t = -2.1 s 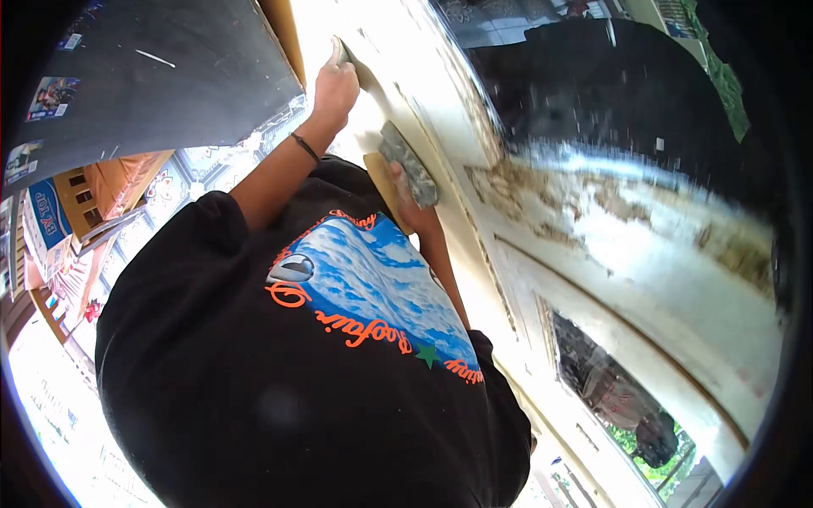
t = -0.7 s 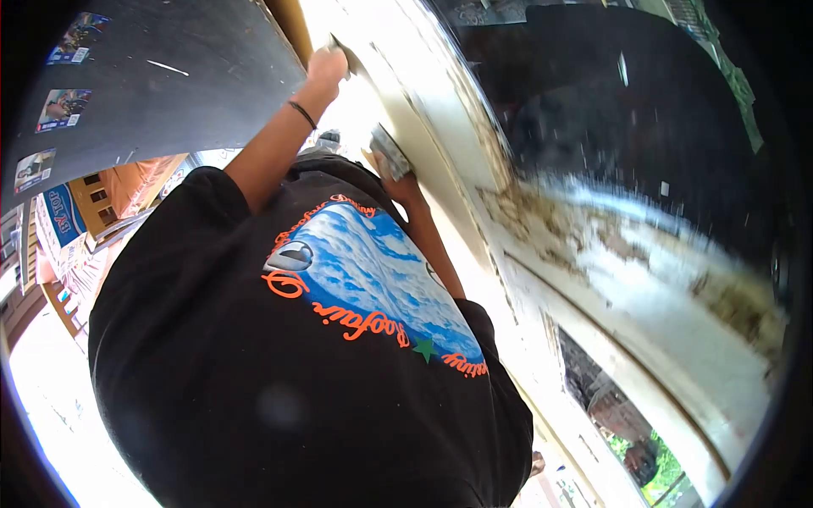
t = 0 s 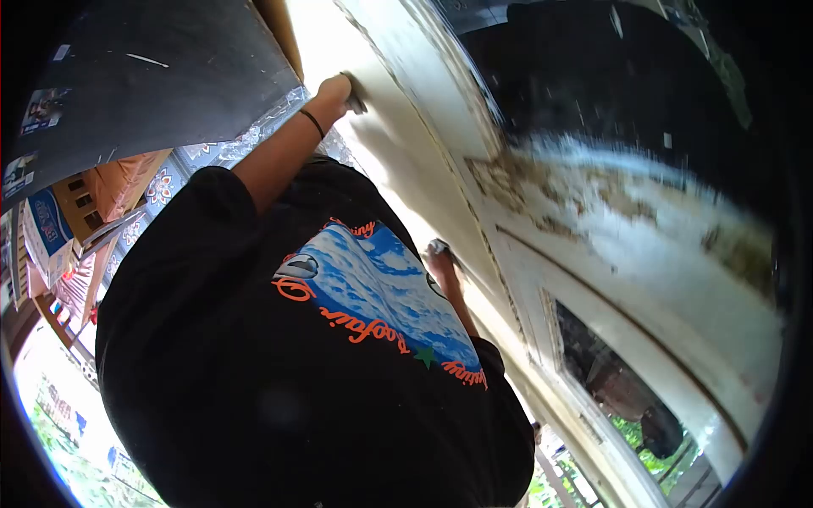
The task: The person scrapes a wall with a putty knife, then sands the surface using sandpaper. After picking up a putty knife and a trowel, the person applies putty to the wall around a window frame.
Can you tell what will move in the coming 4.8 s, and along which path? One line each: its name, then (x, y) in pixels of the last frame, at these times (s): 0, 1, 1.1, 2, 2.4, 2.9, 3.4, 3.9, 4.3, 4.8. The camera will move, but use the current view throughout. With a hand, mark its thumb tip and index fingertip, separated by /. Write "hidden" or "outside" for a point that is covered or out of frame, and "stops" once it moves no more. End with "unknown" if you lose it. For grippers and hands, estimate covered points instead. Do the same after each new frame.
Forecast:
small folded grey sandpaper: (354, 97) (370, 124) (382, 136) (366, 102) (359, 87) (372, 113) (373, 121) (374, 128) (359, 98) (343, 45)
large grey sandpaper with tan backing: (440, 251) (430, 225) (454, 245) (395, 116) (444, 218) (462, 254) (376, 118) (434, 222) (480, 268) (380, 183)
left hand: (354, 78)/(364, 83) (373, 112)/(382, 113) (387, 118)/(395, 121) (346, 4)/(364, 5) (368, 97)/(370, 89) (374, 98)/(384, 96) (360, 4)/(370, 0) (378, 112)/(382, 116) (360, 76)/(369, 83) (378, 43)/(389, 41)
right hand: (428, 244)/(431, 241) (422, 225)/(426, 216) (448, 245)/(455, 238) (396, 107)/(398, 98) (447, 222)/(448, 212) (444, 241)/(450, 239) (370, 115)/(373, 108) (428, 223)/(428, 211) (459, 259)/(462, 261) (372, 176)/(372, 174)

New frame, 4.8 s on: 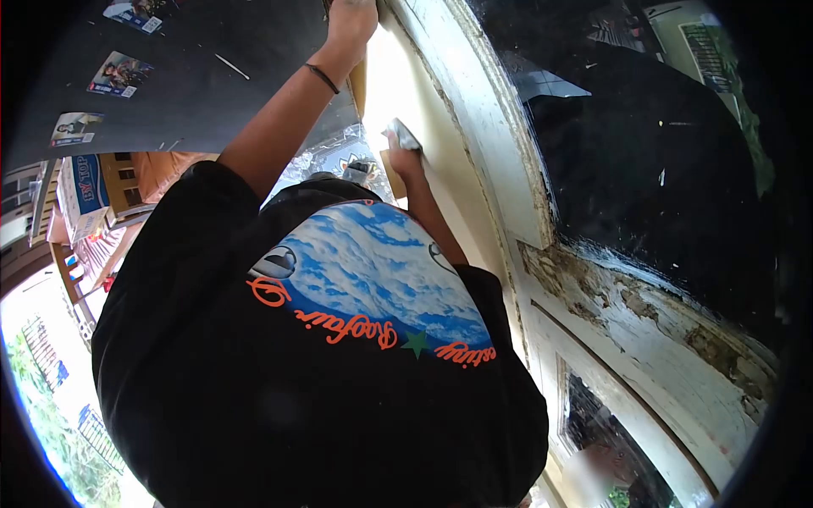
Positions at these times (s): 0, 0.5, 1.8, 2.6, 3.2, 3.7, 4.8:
small folded grey sandpaper: (330, 6) (379, 73) (379, 61) (368, 27) outside (393, 76) outside
large grey sandpaper with tan backing: (401, 140) (455, 200) (406, 146) (490, 198) (377, 63) (507, 235) (412, 96)
left hand: outside (376, 66)/(388, 63) (379, 59)/(384, 60) (366, 22)/(374, 15) outside (399, 69)/(404, 68) outside
right hand: (393, 133)/(393, 130) (445, 201)/(449, 191) (398, 144)/(401, 134) (481, 194)/(484, 194) (376, 66)/(379, 55) (497, 231)/(503, 229) (426, 124)/(431, 104)

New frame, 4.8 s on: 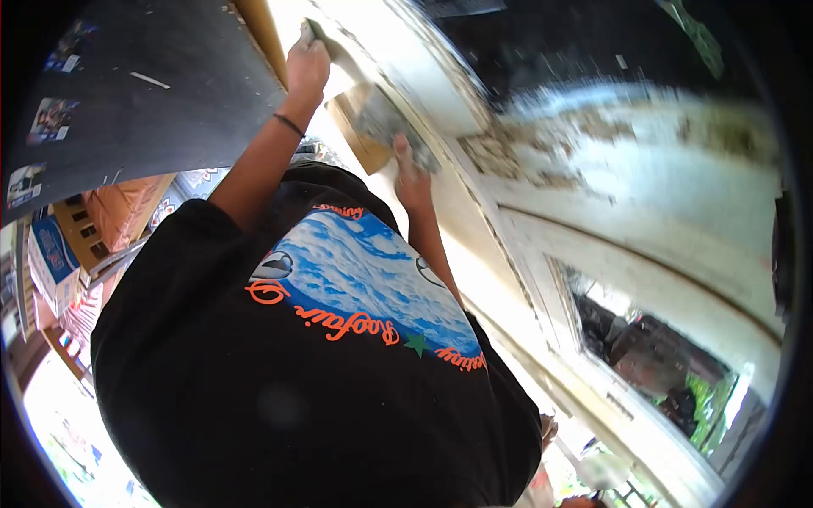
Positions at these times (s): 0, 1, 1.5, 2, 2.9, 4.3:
small folded grey sandpaper: (316, 34) (321, 65) (307, 15) (416, 184) (326, 21) (265, 3)
large grey sandpaper with tan backing: (384, 128) (419, 207) (346, 99) (488, 308) (370, 113) (355, 97)
left hand: (317, 44)/(315, 34) (321, 56)/(327, 54) (316, 28)/(317, 19) (418, 179)/(423, 174) (335, 29)/(342, 19) outside
right hand: (397, 152)/(399, 135) (408, 206)/(408, 205) (345, 101)/(340, 92) (481, 307)/(482, 301) (367, 117)/(365, 105) (358, 105)/(355, 99)

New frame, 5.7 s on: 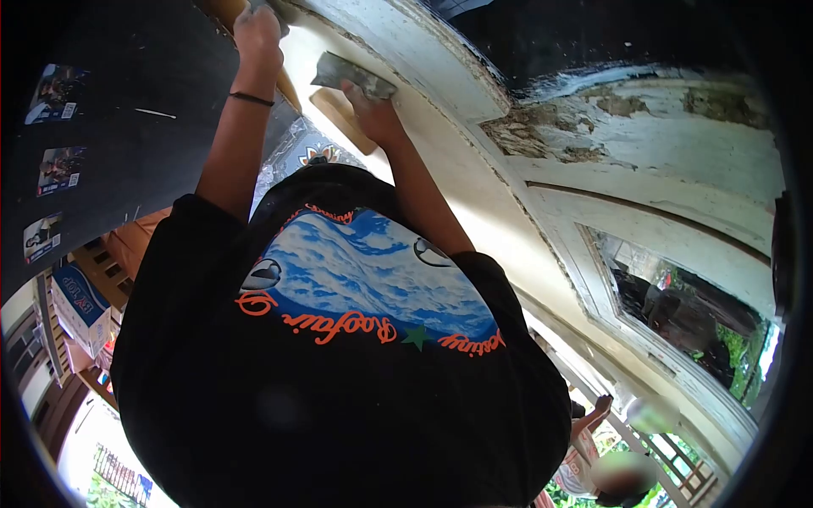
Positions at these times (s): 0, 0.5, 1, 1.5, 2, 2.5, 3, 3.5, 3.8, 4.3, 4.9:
small folded grey sandpaper: (264, 13) (355, 108) (325, 91) (254, 20) (316, 74) (339, 89) (287, 34) (322, 56) (354, 94) (342, 92) (267, 20)
large grey sandpaper with tan backing: (349, 85) (467, 226) (475, 224) (342, 83) (458, 203) (492, 235) (381, 110) (416, 136) (486, 221) (521, 276) (330, 92)
left hand: (269, 13)/(280, 4) (347, 103)/(353, 99) (323, 86)/(330, 82) (267, 16)/(282, 10) (328, 83)/(337, 82) (333, 81)/(344, 74) (283, 30)/(290, 26) (322, 59)/(333, 56) (354, 93)/(362, 90) (337, 100)/(341, 94) (265, 13)/(272, 4)
right hand: (345, 95)/(347, 80) (473, 231)/(470, 223) (481, 238)/(478, 231) (355, 94)/(352, 67) (479, 214)/(474, 211) (506, 245)/(498, 245) (388, 111)/(394, 104) (432, 143)/(432, 146) (508, 231)/(499, 233) (520, 281)/(525, 282) (329, 100)/(332, 100)

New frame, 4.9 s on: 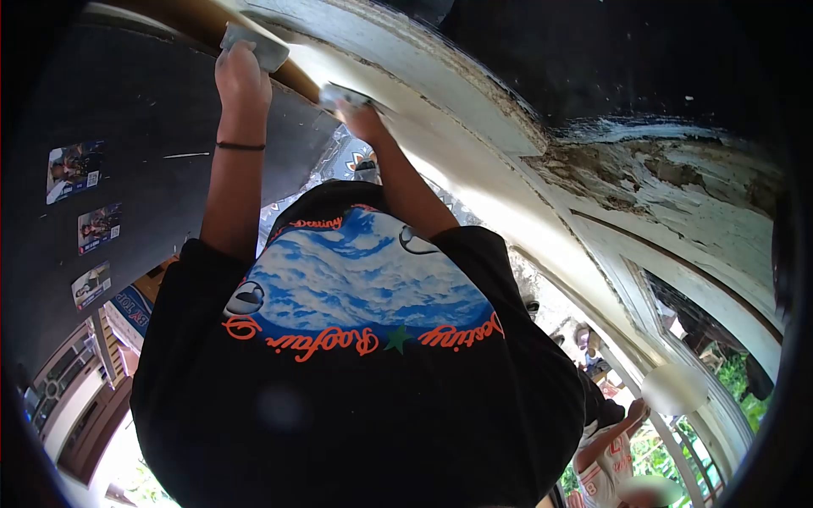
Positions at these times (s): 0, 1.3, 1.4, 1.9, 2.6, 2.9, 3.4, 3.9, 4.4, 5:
small folded grey sandpaper: (257, 47) (341, 75) (315, 57) (329, 75) (411, 141) (359, 88) (292, 38) (443, 154) (380, 116) (275, 27)
large grey sandpaper with tan backing: (347, 99) (468, 193) (428, 159) (403, 149) (560, 278) (466, 186) (392, 128) (533, 247) (520, 239) (368, 108)
left hand: (252, 41)/(258, 31) (340, 72)/(343, 63) (313, 48)/(319, 43) (334, 78)/(341, 74) (415, 133)/(421, 130) (354, 79)/(360, 73) (308, 48)/(304, 39) (444, 151)/(451, 141) (379, 114)/(386, 101) (289, 39)/(280, 21)
right hand: (347, 108)/(351, 106) (465, 191)/(461, 185) (429, 157)/(424, 151) (405, 154)/(407, 148) (552, 272)/(552, 275) (465, 191)/(458, 185) (402, 132)/(396, 126) (537, 247)/(541, 247) (512, 235)/(514, 234) (377, 112)/(384, 98)

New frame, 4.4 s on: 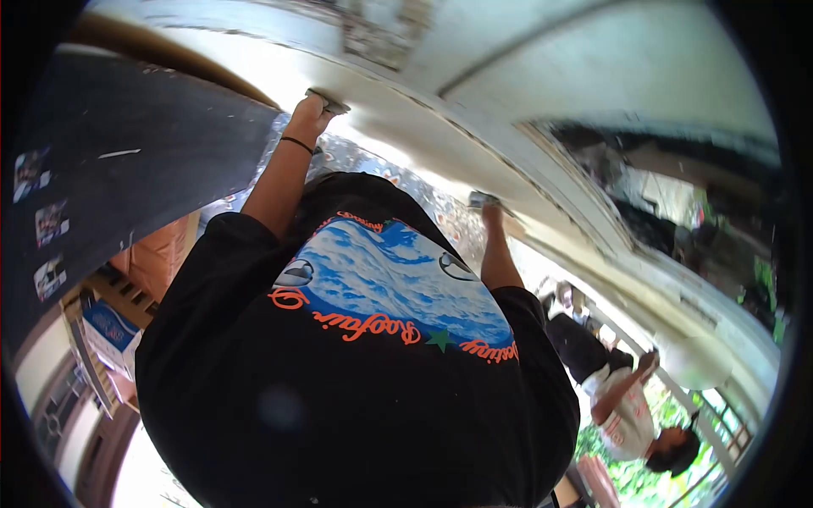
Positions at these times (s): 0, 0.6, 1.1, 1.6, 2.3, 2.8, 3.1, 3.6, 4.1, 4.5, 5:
small folded grey sandpaper: (328, 102) (213, 31) (341, 99) (372, 127) (238, 25) (342, 113) (383, 142) (262, 53) (281, 57) (376, 134) (312, 90)
large grey sandpaper with tan backing: (488, 204) (312, 94) (477, 200) (536, 238) (330, 93) (491, 213) (533, 244) (394, 134) (372, 134) (536, 252) (455, 183)
left hand: (326, 100)/(332, 86) (227, 41)/(218, 25) (356, 108)/(338, 96) (373, 121)/(376, 112) (253, 32)/(240, 23) (351, 118)/(355, 113) (383, 138)/(386, 131) (256, 48)/(270, 45) (303, 69)/(296, 66) (381, 134)/(382, 130) (303, 80)/(314, 77)
right hand: (478, 201)/(480, 200) (320, 96)/(327, 82) (484, 201)/(484, 200) (532, 225)/(529, 227) (342, 103)/(341, 95) (503, 220)/(497, 214) (540, 242)/(538, 244) (396, 138)/(386, 133) (385, 151)/(382, 134) (535, 243)/(535, 239) (450, 184)/(443, 178)

